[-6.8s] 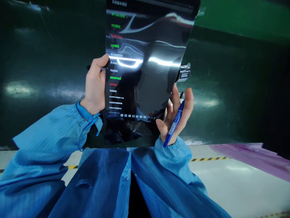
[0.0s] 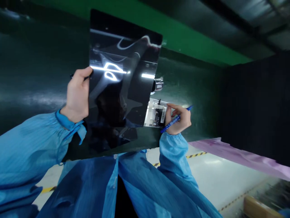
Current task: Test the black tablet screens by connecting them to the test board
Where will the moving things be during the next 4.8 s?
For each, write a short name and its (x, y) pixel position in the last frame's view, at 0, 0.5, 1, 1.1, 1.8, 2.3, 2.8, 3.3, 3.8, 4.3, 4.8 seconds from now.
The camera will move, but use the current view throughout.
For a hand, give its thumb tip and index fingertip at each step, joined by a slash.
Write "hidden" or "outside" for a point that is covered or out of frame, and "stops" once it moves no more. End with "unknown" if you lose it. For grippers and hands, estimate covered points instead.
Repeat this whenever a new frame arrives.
black tablet screen: hidden hidden (119, 79) (119, 80) (117, 77) (97, 171) (99, 129) (107, 124) stops
blue marker pen: (176, 120) (169, 117) (169, 116) (168, 116) (165, 126) (180, 136) (181, 107) (155, 120) (152, 122) stops
orange flex cable: hidden hidden hidden hidden hidden hidden (150, 104) (135, 110) (131, 111) (130, 115) (130, 113)
right hand: (169, 108)/(168, 107) (164, 105)/(161, 108) (166, 106)/(162, 106) (165, 106)/(162, 105) (154, 110)/(157, 99) (151, 118)/(156, 126) (159, 102)/(168, 94) (137, 111)/(148, 112) (132, 116)/(143, 113) (132, 119)/(142, 114) (134, 116)/(143, 114)

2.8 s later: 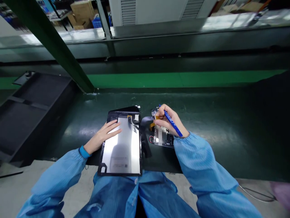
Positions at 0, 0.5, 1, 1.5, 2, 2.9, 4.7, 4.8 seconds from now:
black tablet screen: (121, 143) (125, 137) (125, 137) (125, 137) (125, 137) (125, 136) (97, 81) (97, 81)
blue marker pen: (171, 122) (157, 133) (155, 135) (154, 136) (153, 135) (164, 120) (153, 132) (153, 132)
orange flex cable: (153, 123) (144, 128) (141, 129) (141, 131) (141, 130) (145, 131) (137, 130) (135, 129)
left hand: (112, 135)/(123, 130) (135, 129)/(137, 128) (141, 130)/(138, 134) (140, 132)/(137, 135) (140, 131)/(139, 135) (127, 150)/(133, 147) (116, 51)/(113, 45) (115, 57)/(112, 52)
right hand: (153, 119)/(163, 115) (143, 127)/(151, 127) (140, 130)/(149, 129) (139, 131)/(148, 130) (141, 130)/(148, 129) (155, 117)/(152, 109) (145, 134)/(141, 124) (146, 134)/(141, 125)

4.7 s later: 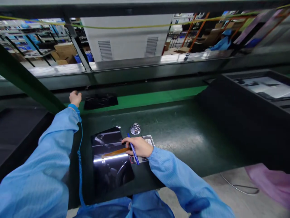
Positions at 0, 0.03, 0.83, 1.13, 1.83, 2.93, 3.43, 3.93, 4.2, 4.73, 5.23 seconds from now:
black tablet screen: (111, 160) (111, 160) (100, 183) (86, 153) (105, 147) stops
blue marker pen: (133, 150) (134, 150) (136, 152) (137, 148) (135, 145) (123, 151) (126, 145) (127, 148) (128, 150) stops
orange flex cable: (119, 151) (117, 150) (130, 151) (127, 148) (119, 142) (120, 145) (120, 137) (118, 141) (117, 146) stops
left hand: (93, 86)/(90, 81) (92, 89)/(90, 86) (95, 217)/(99, 194) (85, 181)/(80, 169) (100, 160)/(99, 161) (106, 147)/(107, 150) (108, 142)/(107, 144) (106, 141)/(107, 142) (111, 145)/(110, 146) (112, 147)/(109, 150) (112, 148)/(109, 151)
right hand: (127, 154)/(121, 144) (127, 153)/(122, 145) (126, 156)/(122, 148) (125, 151)/(124, 147) (121, 144)/(122, 145) (108, 145)/(111, 147) (112, 144)/(115, 138) (114, 143)/(115, 145) (114, 146)/(116, 149) (113, 146)/(118, 151) (114, 147)/(117, 152)

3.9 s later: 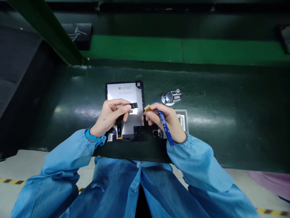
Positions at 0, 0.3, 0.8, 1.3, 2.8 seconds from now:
blue marker pen: (164, 124) (163, 126) (163, 127) (162, 128) (149, 139)
orange flex cable: (149, 110) (145, 115) (146, 116) (145, 118) (156, 114)
left hand: (133, 106)/(133, 108) (138, 113)/(137, 114) (139, 115)/(135, 118) (139, 117)/(135, 120) (118, 96)/(123, 94)
right hand: (145, 113)/(144, 114) (143, 115)/(142, 119) (142, 116)/(145, 122) (143, 117)/(145, 123) (122, 130)/(132, 136)

